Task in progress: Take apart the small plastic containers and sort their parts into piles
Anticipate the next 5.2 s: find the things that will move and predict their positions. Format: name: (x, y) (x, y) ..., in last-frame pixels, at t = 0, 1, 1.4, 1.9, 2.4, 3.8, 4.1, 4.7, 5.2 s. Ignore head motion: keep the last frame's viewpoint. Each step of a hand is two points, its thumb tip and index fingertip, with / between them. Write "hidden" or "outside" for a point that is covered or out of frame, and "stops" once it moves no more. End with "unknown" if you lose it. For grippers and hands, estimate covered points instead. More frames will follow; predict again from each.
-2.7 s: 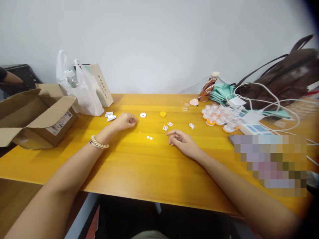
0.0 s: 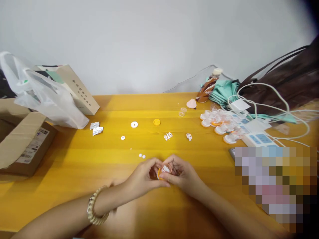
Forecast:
clear plastic dome lid: (166, 170) (167, 174) (168, 176) (168, 175) (168, 175) (166, 173) (161, 164) (157, 153) (176, 112)
orange plastic disc: (160, 173) (160, 177) (159, 180) (159, 180) (158, 180) (159, 180) (159, 175) (160, 171) (161, 170)
left hand: (170, 187)/(167, 170) (166, 186)/(167, 175) (165, 188)/(166, 172) (165, 188)/(166, 171) (164, 187)/(166, 172) (165, 189)/(164, 165) (162, 180)/(161, 161) (160, 157)/(160, 148) (176, 115)/(175, 111)
right hand: (161, 174)/(168, 171) (166, 177)/(166, 161) (164, 181)/(165, 165) (163, 182)/(164, 171) (162, 183)/(164, 175) (161, 186)/(160, 165) (161, 182)/(162, 167) (161, 174)/(160, 166) (162, 174)/(161, 166)

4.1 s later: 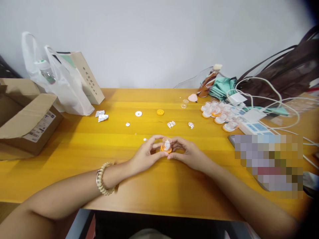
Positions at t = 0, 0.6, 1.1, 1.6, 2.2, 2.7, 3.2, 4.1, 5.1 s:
clear plastic dome lid: (167, 143) (164, 132) (179, 104) (178, 106) stops
orange plastic disc: (166, 150) (165, 150) (166, 150) (166, 150) (166, 152) (167, 155) (165, 153) (166, 158) (169, 162)
white printed cutout piece: hidden hidden hidden hidden hidden hidden hidden (159, 137) (169, 150)
left hand: (169, 154)/(167, 140) (167, 135)/(167, 127) (179, 106)/(178, 102) (177, 107)/(177, 101) (165, 151)/(168, 147) (167, 154)/(164, 149) (164, 150)/(166, 149) (160, 140)/(162, 133) (166, 149)/(166, 147)
right hand: (167, 157)/(167, 146) (166, 154)/(165, 147) (167, 155)/(166, 147) (167, 154)/(166, 146) (165, 155)/(163, 151) (166, 160)/(164, 156) (164, 159)/(163, 153) (167, 166)/(165, 156) (169, 158)/(170, 150)

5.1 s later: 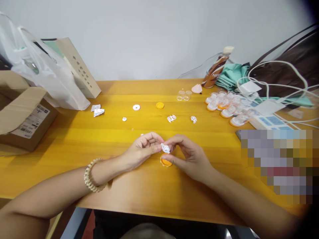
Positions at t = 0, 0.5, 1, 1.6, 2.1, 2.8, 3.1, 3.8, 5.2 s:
white printed cutout piece: (165, 148) (163, 144) (165, 144) (167, 140) (164, 142) (175, 121) stops
white printed cutout piece: hidden hidden hidden hidden (160, 141) (159, 143) (158, 141) (162, 143) (165, 146)
left hand: (163, 146)/(163, 143) (160, 142)/(162, 140) (160, 142)/(161, 141) (163, 147)/(166, 135) (162, 146)/(164, 140) (162, 149)/(166, 139) (159, 144)/(165, 134) (162, 148)/(161, 144) (160, 145)/(162, 146)
right hand: (165, 157)/(167, 147) (167, 148)/(164, 144) (167, 145)/(165, 145) (165, 147)/(164, 141) (164, 147)/(162, 143) (177, 120)/(178, 117) (178, 124)/(177, 127) (166, 143)/(167, 144) (168, 145)/(167, 149)

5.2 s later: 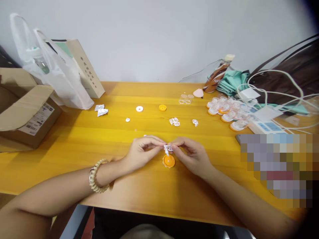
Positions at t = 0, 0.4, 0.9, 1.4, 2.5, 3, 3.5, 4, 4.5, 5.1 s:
orange plastic disc: (169, 161) (169, 161) (169, 161) (169, 161) (169, 161) (169, 161) (169, 161) (168, 159) (165, 152) (156, 106)
round container base with white gear wheel: (168, 165) (168, 165) (168, 165) (168, 165) (168, 165) (168, 165) (168, 165) (168, 165) (168, 160) (168, 158)
white printed cutout piece: (169, 147) (170, 147) (170, 143) (168, 141) (174, 129) stops
small white printed figure cutout: (166, 151) (165, 146) (163, 143) (158, 138) (164, 140) (192, 120) (195, 122) stops
left hand: (164, 146)/(166, 147) (164, 146)/(166, 143) (164, 150)/(165, 140) (161, 143)/(160, 134) (164, 146)/(163, 137) (162, 146)/(163, 138) (163, 150)/(166, 145) (169, 168)/(170, 157) (165, 158)/(164, 148) (156, 109)/(154, 110)
right hand: (172, 146)/(170, 150) (168, 151)/(166, 144) (167, 148)/(166, 144) (170, 142)/(169, 139) (167, 143)/(163, 137) (195, 119)/(196, 118) (202, 121)/(202, 121) (174, 171)/(173, 152) (167, 165)/(170, 157) (169, 166)/(168, 156)

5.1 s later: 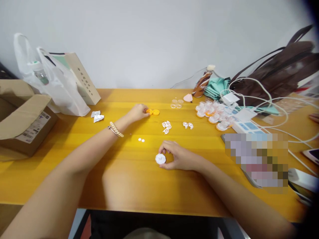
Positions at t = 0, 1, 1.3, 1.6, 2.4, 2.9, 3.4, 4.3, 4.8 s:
left hand: (150, 114)/(148, 114) (159, 160)/(159, 160) (157, 160)/(156, 160) (157, 160)/(156, 159) (138, 143)/(139, 144) (141, 142)/(144, 140) (156, 159)/(159, 156) (162, 159)/(159, 158) (138, 141)/(138, 141)
right hand: (162, 166)/(161, 156) (157, 168)/(162, 156) stops

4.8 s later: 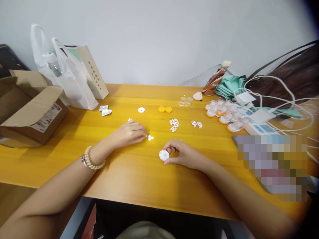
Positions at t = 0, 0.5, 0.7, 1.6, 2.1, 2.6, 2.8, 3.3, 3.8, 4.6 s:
left hand: (145, 136)/(145, 136) (149, 140)/(150, 139) (157, 149)/(157, 148) (162, 153)/(161, 154) (163, 153)/(161, 153) (162, 153)/(161, 152) (157, 143)/(157, 144) (132, 125)/(132, 127) (135, 128)/(135, 130) (164, 160)/(168, 150)
right hand: (164, 164)/(164, 153) (163, 163)/(164, 153) (163, 163)/(164, 153) (163, 162)/(166, 154) (163, 162)/(167, 154) (163, 161)/(165, 154) (163, 161)/(163, 153) (164, 160)/(162, 152) (164, 160)/(162, 152) (168, 161)/(167, 144)

